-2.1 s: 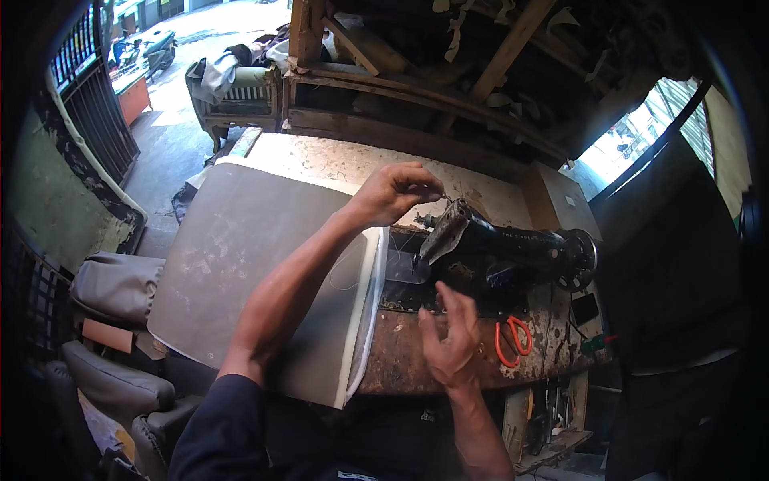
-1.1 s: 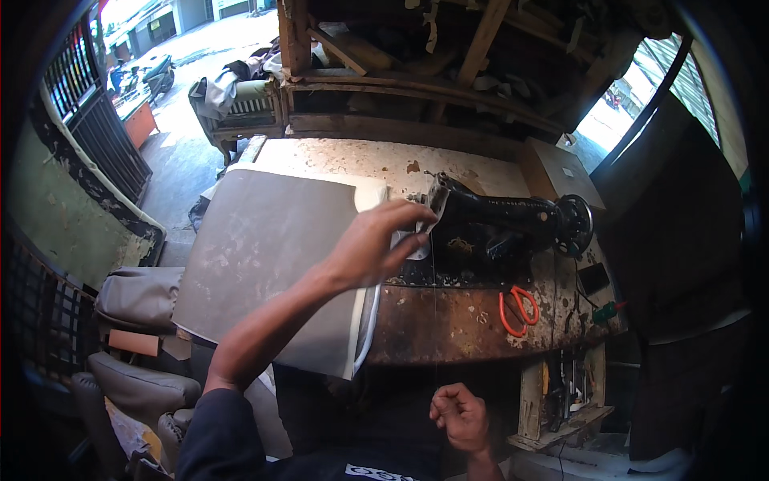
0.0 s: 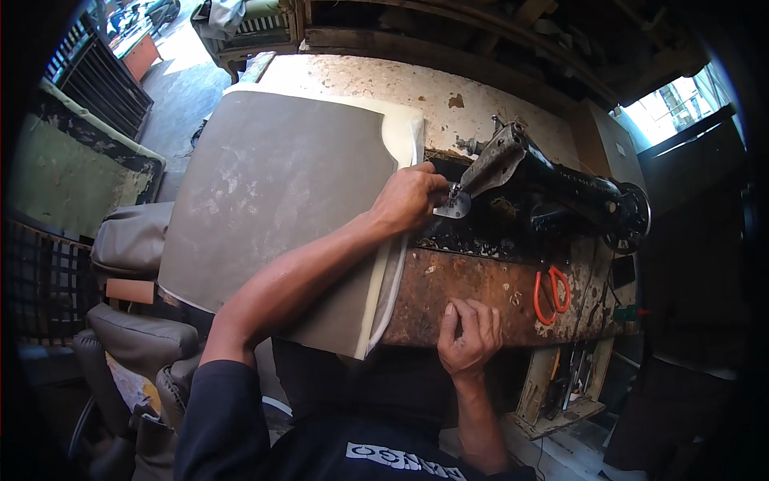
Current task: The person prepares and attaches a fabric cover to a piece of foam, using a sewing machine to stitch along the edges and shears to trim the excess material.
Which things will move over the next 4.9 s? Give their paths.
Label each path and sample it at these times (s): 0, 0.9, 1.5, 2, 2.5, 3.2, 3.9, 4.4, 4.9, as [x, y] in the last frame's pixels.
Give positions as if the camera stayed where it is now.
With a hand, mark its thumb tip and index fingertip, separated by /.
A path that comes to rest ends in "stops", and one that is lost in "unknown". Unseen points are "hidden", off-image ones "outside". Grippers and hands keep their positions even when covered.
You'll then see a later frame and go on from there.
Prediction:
gray-brown fabric cover with foam backing: [288, 204] [288, 204] [288, 204] [288, 204] [288, 204] [288, 204] [288, 204] [287, 209] [305, 292]
thin sewing thread: [449, 188] [459, 189] [466, 202] [457, 303] [454, 256] [458, 229] [467, 232] hidden hidden
left hand: [442, 198]/[444, 191] [451, 196]/[452, 189] [446, 198]/[447, 189] [439, 247]/[455, 236] [439, 244]/[451, 232] [454, 280]/[469, 271] [448, 226]/[449, 207] [357, 141]/[351, 113] [410, 306]/[425, 264]
right hand: [454, 307]/[455, 302] [457, 304]/[461, 294] [476, 214]/[475, 208] [470, 364]/[460, 364] [633, 173]/[627, 184] [597, 227]/[595, 218] [501, 222]/[491, 217] [516, 235]/[522, 221] [454, 288]/[457, 263]

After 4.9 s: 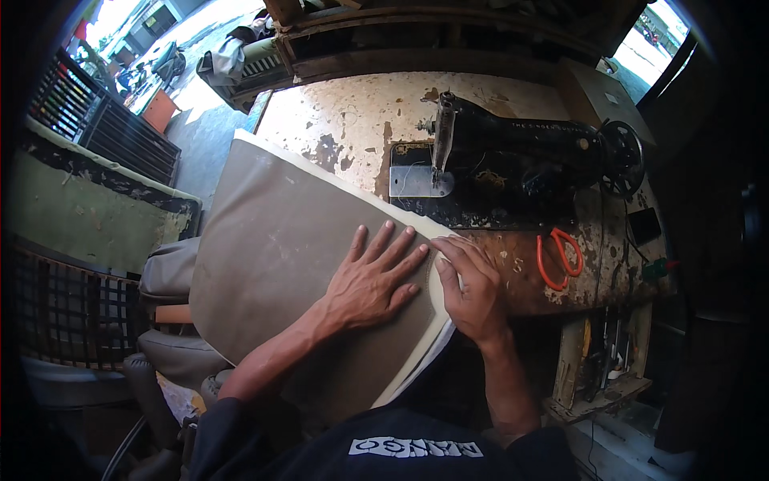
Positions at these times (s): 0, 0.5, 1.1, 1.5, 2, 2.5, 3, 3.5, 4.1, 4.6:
gray-brown fabric cover with foam backing: [306, 279] [324, 247] [340, 274] [340, 273] [338, 266] [332, 228] [326, 193] [322, 185] [332, 226] [332, 215]
left hand: [412, 287]/[420, 246] [424, 214]/[424, 178] [437, 226]/[433, 188] [433, 226]/[427, 188] [430, 236]/[424, 195] unknown
right hand: [443, 261]/[442, 237] [448, 195]/[449, 176] [451, 143]/[453, 120] [451, 136]/[456, 114] [454, 140]/[454, 126] [457, 139]/[458, 128] [460, 139]/[461, 127] [457, 153]/[454, 134] [456, 144]/[457, 135] [452, 142]/[454, 130]

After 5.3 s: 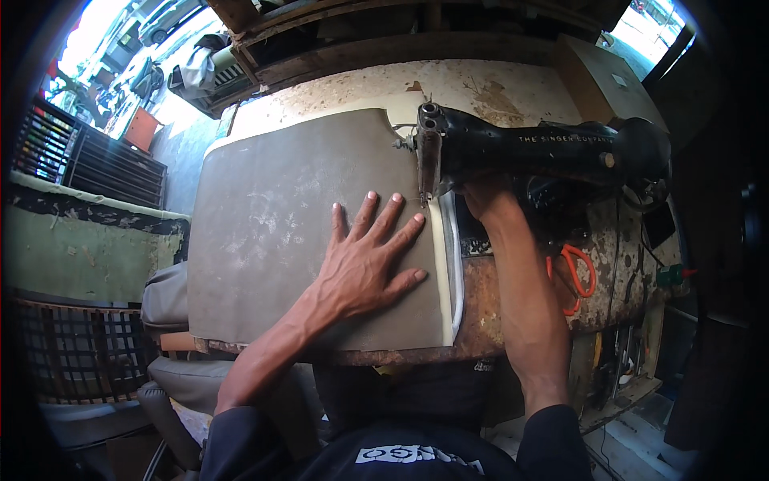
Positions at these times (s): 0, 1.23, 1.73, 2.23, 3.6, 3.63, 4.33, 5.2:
gray-brown fabric cover with foam backing: hidden [313, 188] [310, 170] [307, 153] hidden hidden [300, 161] [285, 275]
right hand: [443, 151]/[446, 136] [447, 152]/[449, 143] [453, 150]/[452, 141] [456, 159]/[457, 138] [463, 140]/[461, 134] [462, 142]/[460, 136] [471, 121]/[446, 116] [305, 387]/[298, 377]

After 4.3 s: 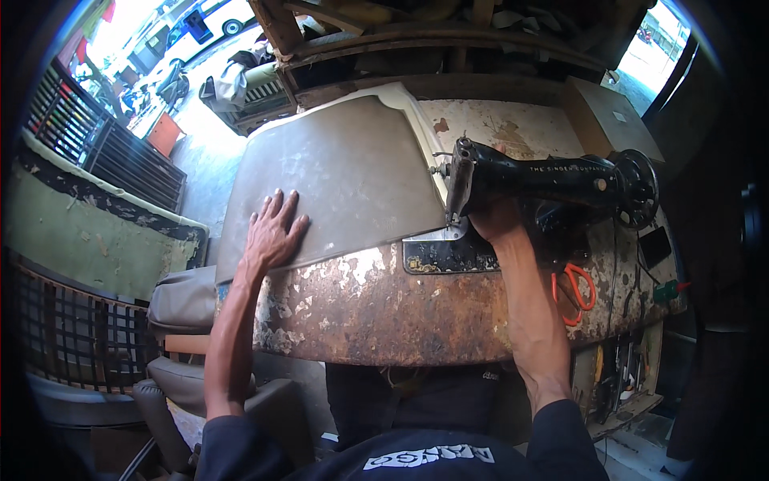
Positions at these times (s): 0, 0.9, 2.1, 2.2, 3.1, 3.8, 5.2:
gray-brown fabric cover with foam backing: [336, 180] [317, 281] [336, 333] [347, 327] [354, 293] [354, 269] [355, 251]
left hand: [306, 218]/[292, 192] [351, 316]/[327, 310] [438, 272]/[439, 231] [450, 270]/[452, 228] [428, 269]/[430, 226] [436, 284]/[440, 235] [441, 281]/[442, 234]
right hand: [492, 157]/[472, 151] [320, 391]/[312, 383] [464, 319]/[463, 292] [470, 372]/[453, 348] [455, 361]/[441, 338] [451, 366]/[442, 347] [451, 367]/[443, 345]

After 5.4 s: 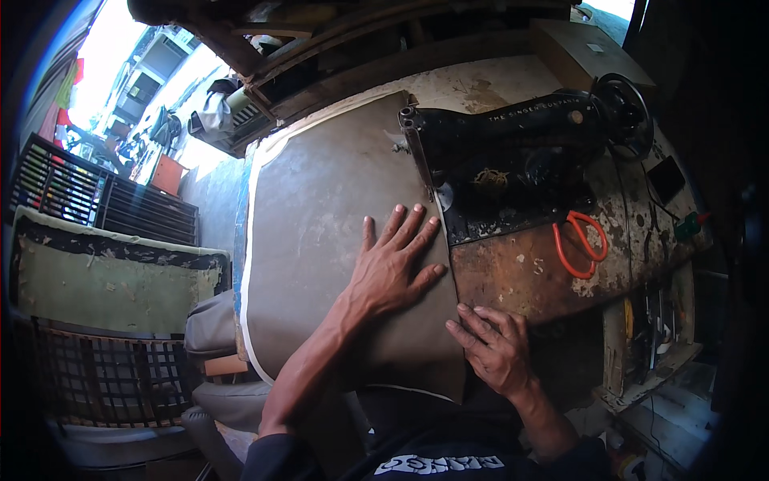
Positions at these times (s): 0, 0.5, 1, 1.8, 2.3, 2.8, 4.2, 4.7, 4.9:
gray-brown fabric cover with foam backing: [344, 240] [343, 240] [346, 234] [348, 224] [344, 212] [341, 207] [330, 186] stops
right hand: [468, 341]/[452, 321] [467, 346]/[450, 327] [470, 342]/[453, 322] [476, 340]/[456, 319] [477, 336]/[456, 312] [468, 327]/[452, 294] [447, 280]/[442, 247] [458, 149]/[449, 143] [478, 121]/[436, 115]

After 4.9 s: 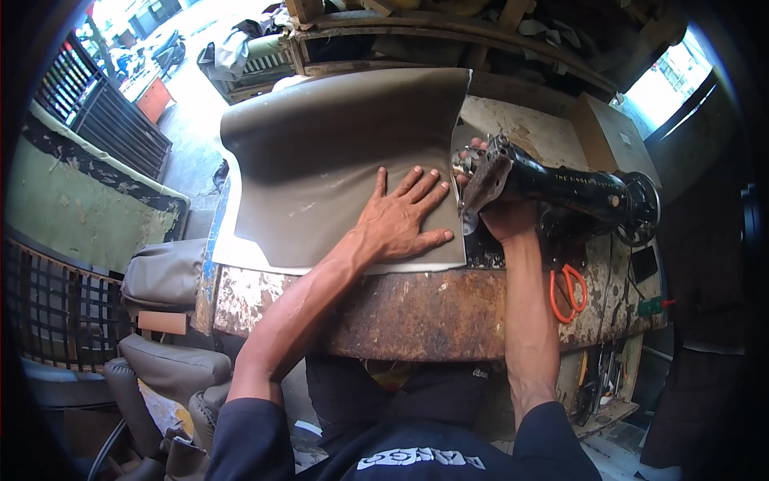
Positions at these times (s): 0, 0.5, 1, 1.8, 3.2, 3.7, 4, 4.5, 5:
gray-brown fabric cover with foam backing: [346, 168] [299, 236] stops
orange-handled shears: [567, 285] [557, 284] [518, 314] [484, 352] [518, 299] [536, 296] stops
thin sewing thread: hidden hidden [417, 286] [454, 310] [410, 224] [448, 207] [450, 213] [460, 211] [463, 209]
left hand: [449, 237]/[443, 183] [374, 365]/[375, 305] [402, 303]/[398, 291] [427, 407]/[430, 404] [415, 275]/[413, 271] [442, 227]/[438, 221] [445, 221]/[443, 214] [456, 215]/[453, 209] [456, 216]/[455, 212]
right hand: [526, 170]/[496, 150] [562, 294]/[562, 271] [516, 343]/[523, 306] [468, 365]/[470, 332] [517, 317]/[532, 288] [648, 214]/[654, 219] [658, 186]/[658, 191] [527, 302]/[538, 284] [518, 301]/[531, 283]

